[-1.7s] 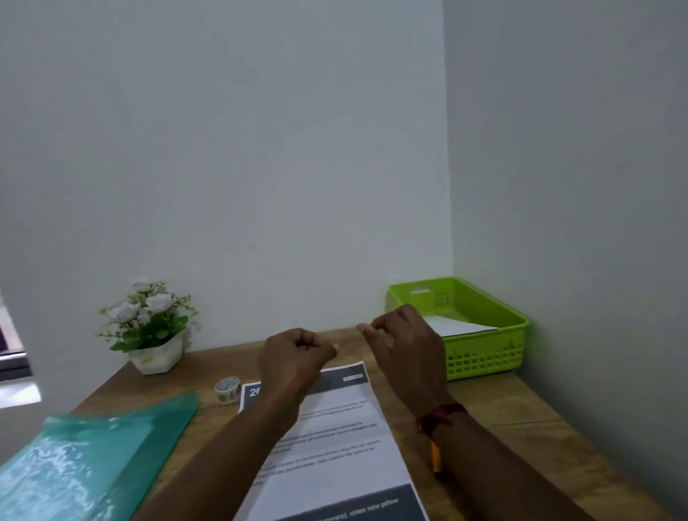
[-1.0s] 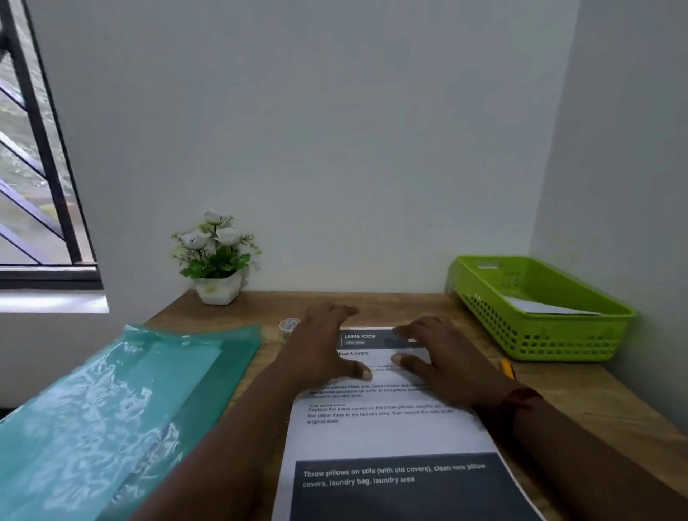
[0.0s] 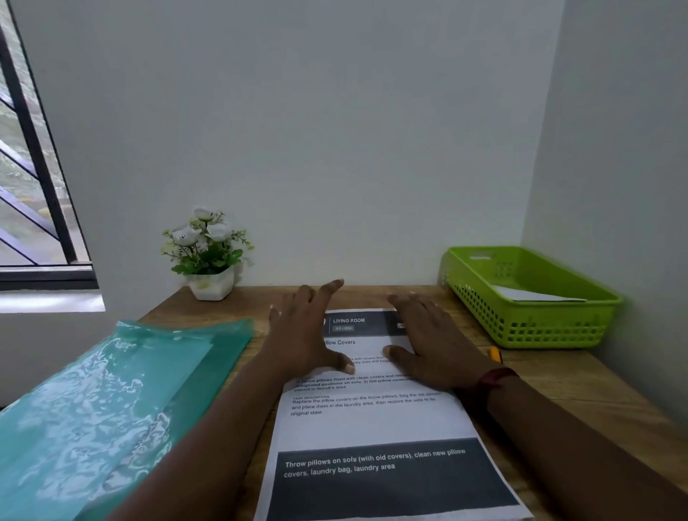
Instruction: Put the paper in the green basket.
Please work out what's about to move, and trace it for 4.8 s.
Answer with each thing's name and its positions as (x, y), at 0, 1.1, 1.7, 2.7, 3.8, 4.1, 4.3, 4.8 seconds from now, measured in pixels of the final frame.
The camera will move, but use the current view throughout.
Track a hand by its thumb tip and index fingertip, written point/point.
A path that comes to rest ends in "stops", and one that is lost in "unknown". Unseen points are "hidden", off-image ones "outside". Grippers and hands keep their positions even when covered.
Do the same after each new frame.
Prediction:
white printed paper sheet with dark bands: (374, 400) (374, 403) (379, 416) (377, 422) (380, 414) stops
left hand: (359, 365)/(338, 277) (323, 326)/(337, 321) (325, 350)/(335, 350) (365, 378)/(356, 344) (346, 371)/(327, 326) (345, 370)/(329, 328) (345, 371)/(329, 339) (345, 372)/(327, 333)
right hand: (386, 344)/(388, 291) (401, 326)/(391, 321) (381, 358)/(391, 352) (363, 377)/(360, 344) (395, 361)/(388, 331) (395, 358)/(387, 331) (394, 360)/(386, 331) (393, 357)/(394, 328)

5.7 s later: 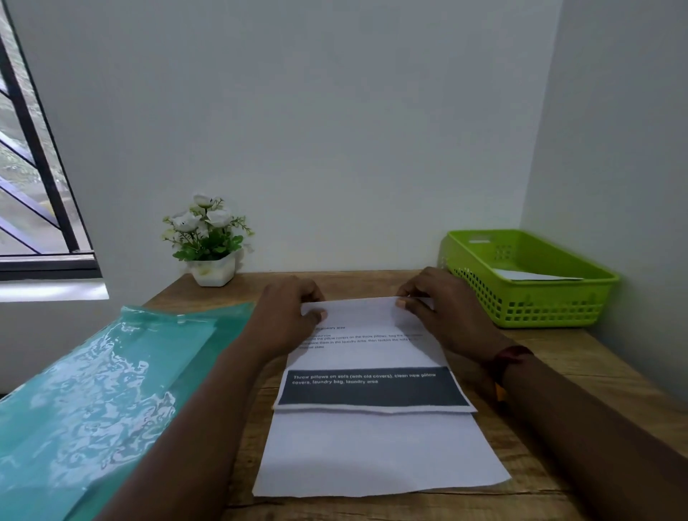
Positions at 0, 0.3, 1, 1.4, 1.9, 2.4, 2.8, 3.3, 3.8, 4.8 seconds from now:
white printed paper sheet with dark bands: (368, 350) (368, 356) (366, 361) (358, 363) (363, 360) (366, 357) (366, 356) (366, 357) (367, 349) (362, 328)
left hand: (324, 308)/(322, 308) (320, 328)/(322, 322) (350, 359)/(343, 324) (364, 363)/(357, 327) (355, 354)/(336, 323) (347, 352)/(325, 312) (347, 351)/(321, 319) (349, 350)/(327, 320) (342, 321)/(330, 307) (328, 324)/(330, 324)
right hand: (400, 301)/(402, 298) (398, 316)/(402, 316) (376, 356)/(383, 339) (355, 377)/(357, 331) (371, 365)/(373, 331) (381, 353)/(380, 313) (380, 351)/(380, 304) (381, 351)/(382, 300) (386, 332)/(383, 300) (391, 316)/(388, 315)

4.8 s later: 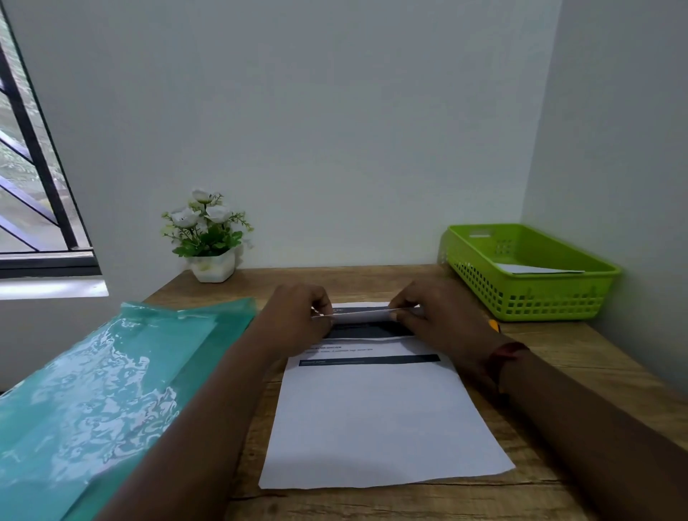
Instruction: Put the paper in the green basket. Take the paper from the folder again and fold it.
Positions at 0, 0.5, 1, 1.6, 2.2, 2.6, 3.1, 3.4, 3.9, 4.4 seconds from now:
white printed paper sheet with dark bands: (363, 322) (363, 330) (363, 331) (364, 330) (362, 327) (342, 326) (342, 322) (323, 320) (329, 320) (329, 320)
left hand: (329, 318)/(331, 318) (357, 344)/(346, 315) (365, 348)/(360, 319) (334, 334)/(321, 338) (340, 330)/(337, 305) (326, 307)/(325, 292) (322, 313)/(332, 292) (256, 301)/(266, 280) (122, 327)/(127, 315) (111, 326)/(99, 340)
right hand: (392, 310)/(389, 309) (377, 347)/(377, 316) (364, 353)/(363, 321) (384, 337)/(398, 310) (383, 332)/(395, 309) (370, 328)/(363, 311) (358, 335)/(345, 301) (339, 346)/(327, 312) (190, 361)/(189, 348) (185, 318)/(184, 322)

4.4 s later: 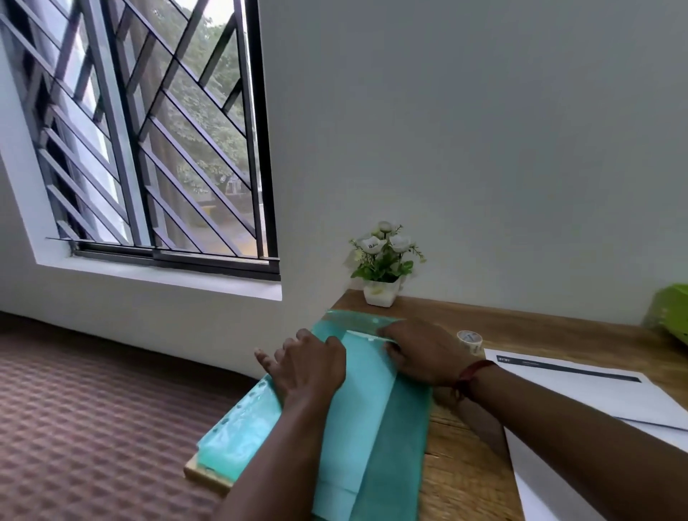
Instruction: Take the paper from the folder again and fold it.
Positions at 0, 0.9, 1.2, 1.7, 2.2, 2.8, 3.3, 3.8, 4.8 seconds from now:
white envelope with yellow flap strip: (353, 392) (353, 392) (357, 385) (360, 362) (369, 336) (404, 276) (470, 288) (557, 347) (615, 365)
left hand: (326, 338)/(308, 347) (329, 334)/(308, 336) (327, 333)/(308, 334) (328, 333)/(308, 334) (331, 339)/(305, 337) (332, 346)/(304, 342) (339, 329)/(319, 314) (411, 340)/(395, 296) (576, 399)/(561, 298)
right hand: (387, 343)/(380, 345) (380, 328)/(378, 327) (383, 325)/(380, 330) (380, 296)/(385, 299) (404, 279)/(396, 276) (448, 227)/(441, 224) (532, 256)/(534, 260) (608, 337)/(609, 341) (643, 351)/(636, 361)

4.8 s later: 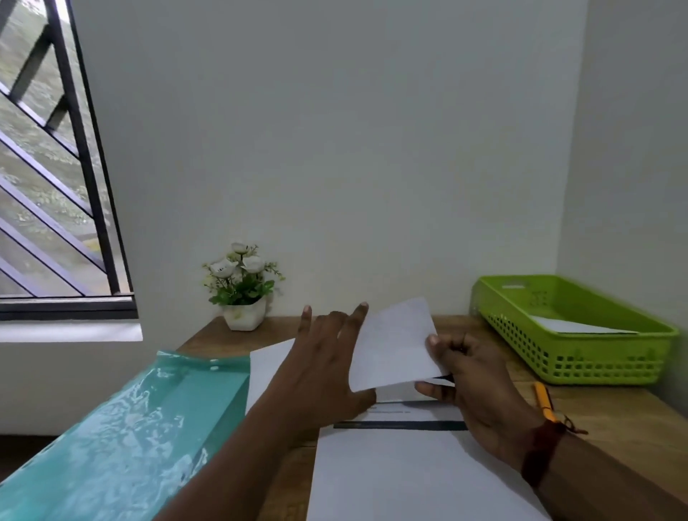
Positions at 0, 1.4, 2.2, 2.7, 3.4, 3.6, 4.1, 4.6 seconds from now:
white envelope with yellow flap strip: (353, 357) (338, 339) (341, 357) (342, 360) (340, 320) (331, 324) (335, 339) (334, 340)
left hand: (379, 391)/(362, 300) (373, 381)/(393, 302) (367, 393)/(375, 301) (362, 399)/(383, 309) (321, 359)/(290, 295) (307, 363)/(287, 301) (294, 381)/(295, 312) (292, 384)/(295, 317)
right hand: (427, 337)/(425, 346) (428, 328)/(425, 339) (420, 361)/(406, 333) (422, 359)/(419, 334) (455, 331)/(450, 342) (419, 376)/(420, 348) (407, 404)/(409, 358) (410, 397)/(412, 380)

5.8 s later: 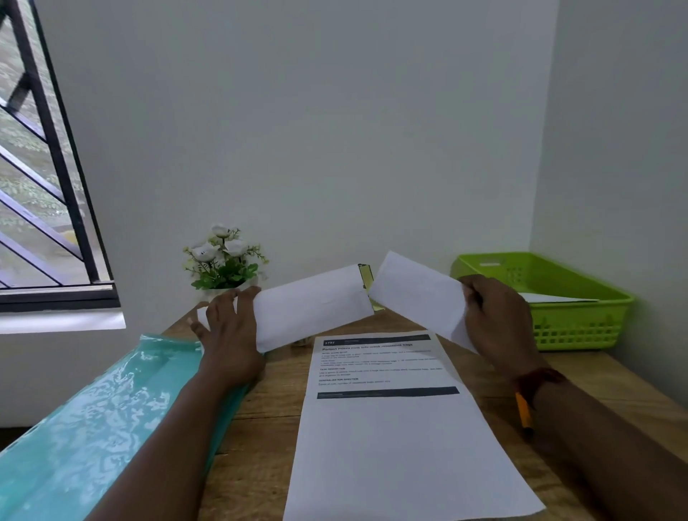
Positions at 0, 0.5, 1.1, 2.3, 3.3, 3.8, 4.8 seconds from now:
white printed paper sheet with dark bands: (426, 300) (414, 316) (411, 325) (404, 300) hidden hidden hidden
white envelope with yellow flap strip: (290, 312) (295, 318) (310, 323) (312, 315) (323, 311) (331, 306) (372, 361)
left hand: (259, 363)/(253, 291) (260, 364)/(259, 289) (274, 364)/(276, 291) (284, 359)/(270, 287) (294, 356)/(282, 290) (316, 349)/(290, 290) (388, 302)/(377, 318)
right hand: (473, 289)/(460, 283) (469, 302)/(449, 291) (450, 309)/(427, 287) (402, 320)/(427, 268) (389, 344)/(420, 270) (403, 309)/(443, 265) (436, 306)/(435, 286)

